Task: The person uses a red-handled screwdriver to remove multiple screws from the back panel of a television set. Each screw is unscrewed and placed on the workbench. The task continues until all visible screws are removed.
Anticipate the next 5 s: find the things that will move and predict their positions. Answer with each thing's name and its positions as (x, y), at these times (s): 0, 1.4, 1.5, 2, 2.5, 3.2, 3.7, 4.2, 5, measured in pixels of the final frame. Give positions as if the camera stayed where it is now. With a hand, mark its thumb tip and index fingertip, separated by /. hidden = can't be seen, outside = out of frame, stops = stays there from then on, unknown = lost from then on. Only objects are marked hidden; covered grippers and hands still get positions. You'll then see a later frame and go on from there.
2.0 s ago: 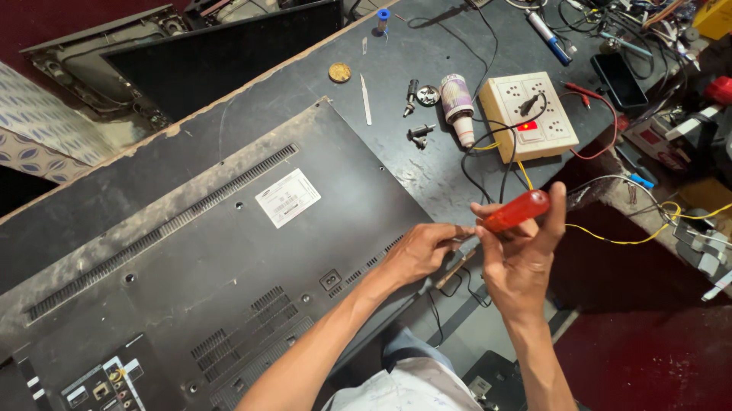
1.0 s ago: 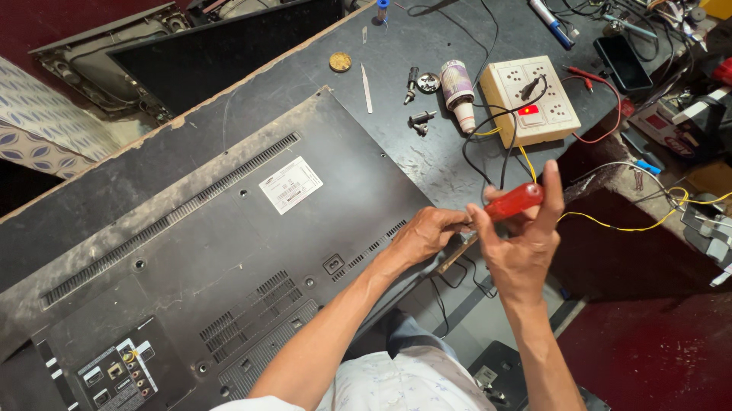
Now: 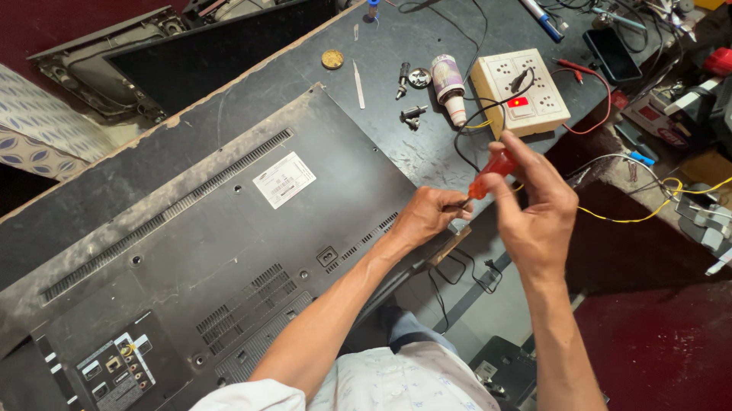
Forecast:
red-handled screwdriver: (486, 180) (486, 184) (489, 183) (500, 179) (489, 173) (602, 180) (586, 183) (457, 210) (246, 400)
left hand: (463, 213)/(469, 209) (474, 211)/(484, 195) (471, 212)/(484, 195) (471, 216)/(469, 202) (461, 219)/(459, 208) (450, 143)/(450, 140) (428, 76)/(427, 63) (293, 236)/(302, 218) outside/(246, 373)
right hand: (486, 181)/(507, 141) (481, 171)/(498, 129) (480, 172)/(500, 130) (474, 180)/(515, 132) (473, 185)/(484, 166) (551, 183)/(577, 153) (538, 186)/(559, 162) (444, 210)/(476, 166) (246, 394)/(226, 370)

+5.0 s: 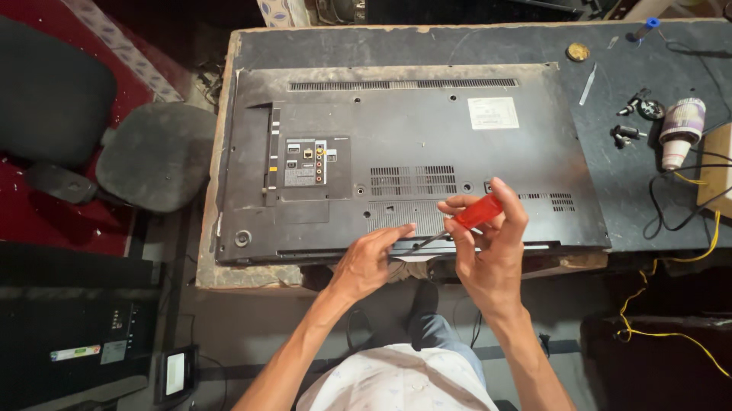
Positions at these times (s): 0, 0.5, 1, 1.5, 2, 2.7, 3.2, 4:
red-handled screwdriver: (467, 218) (464, 217) (450, 216) (450, 211) (431, 220) (446, 208) (436, 204) (431, 220)
left hand: (382, 257)/(410, 225) (400, 260)/(420, 229) (411, 246)/(429, 223) (427, 237)/(440, 227) (428, 236)/(437, 226) (433, 234)/(432, 226) (429, 228)/(433, 220) (431, 230)/(444, 217)
right hand: (450, 221)/(492, 184) (448, 221)/(486, 185) (436, 221)/(458, 189) (434, 215)/(440, 200) (468, 165)/(438, 206) (472, 154)/(442, 195) (489, 152)/(448, 181) (428, 214)/(444, 210)

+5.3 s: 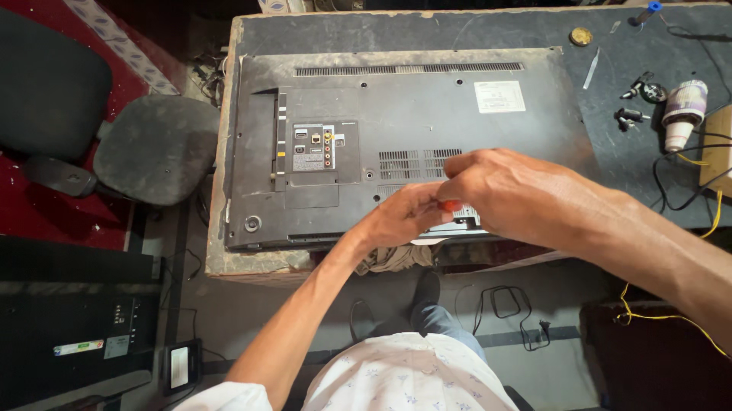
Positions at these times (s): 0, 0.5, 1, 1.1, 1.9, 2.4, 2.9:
red-handled screwdriver: (451, 205) (448, 212) (452, 205) (451, 205) (457, 203) (473, 206) (554, 187)
left hand: (457, 217)/(468, 202) (440, 222)/(456, 221) (447, 226)/(453, 216) (449, 231)/(450, 216) (441, 225)/(447, 215) (421, 229)/(449, 209) (445, 207)/(452, 199)
right hand: (474, 199)/(445, 201) (466, 219)/(437, 206) (448, 215)/(441, 194) (451, 212)/(455, 201) (454, 210)/(454, 198) (480, 205)/(471, 200) (583, 195)/(571, 183)

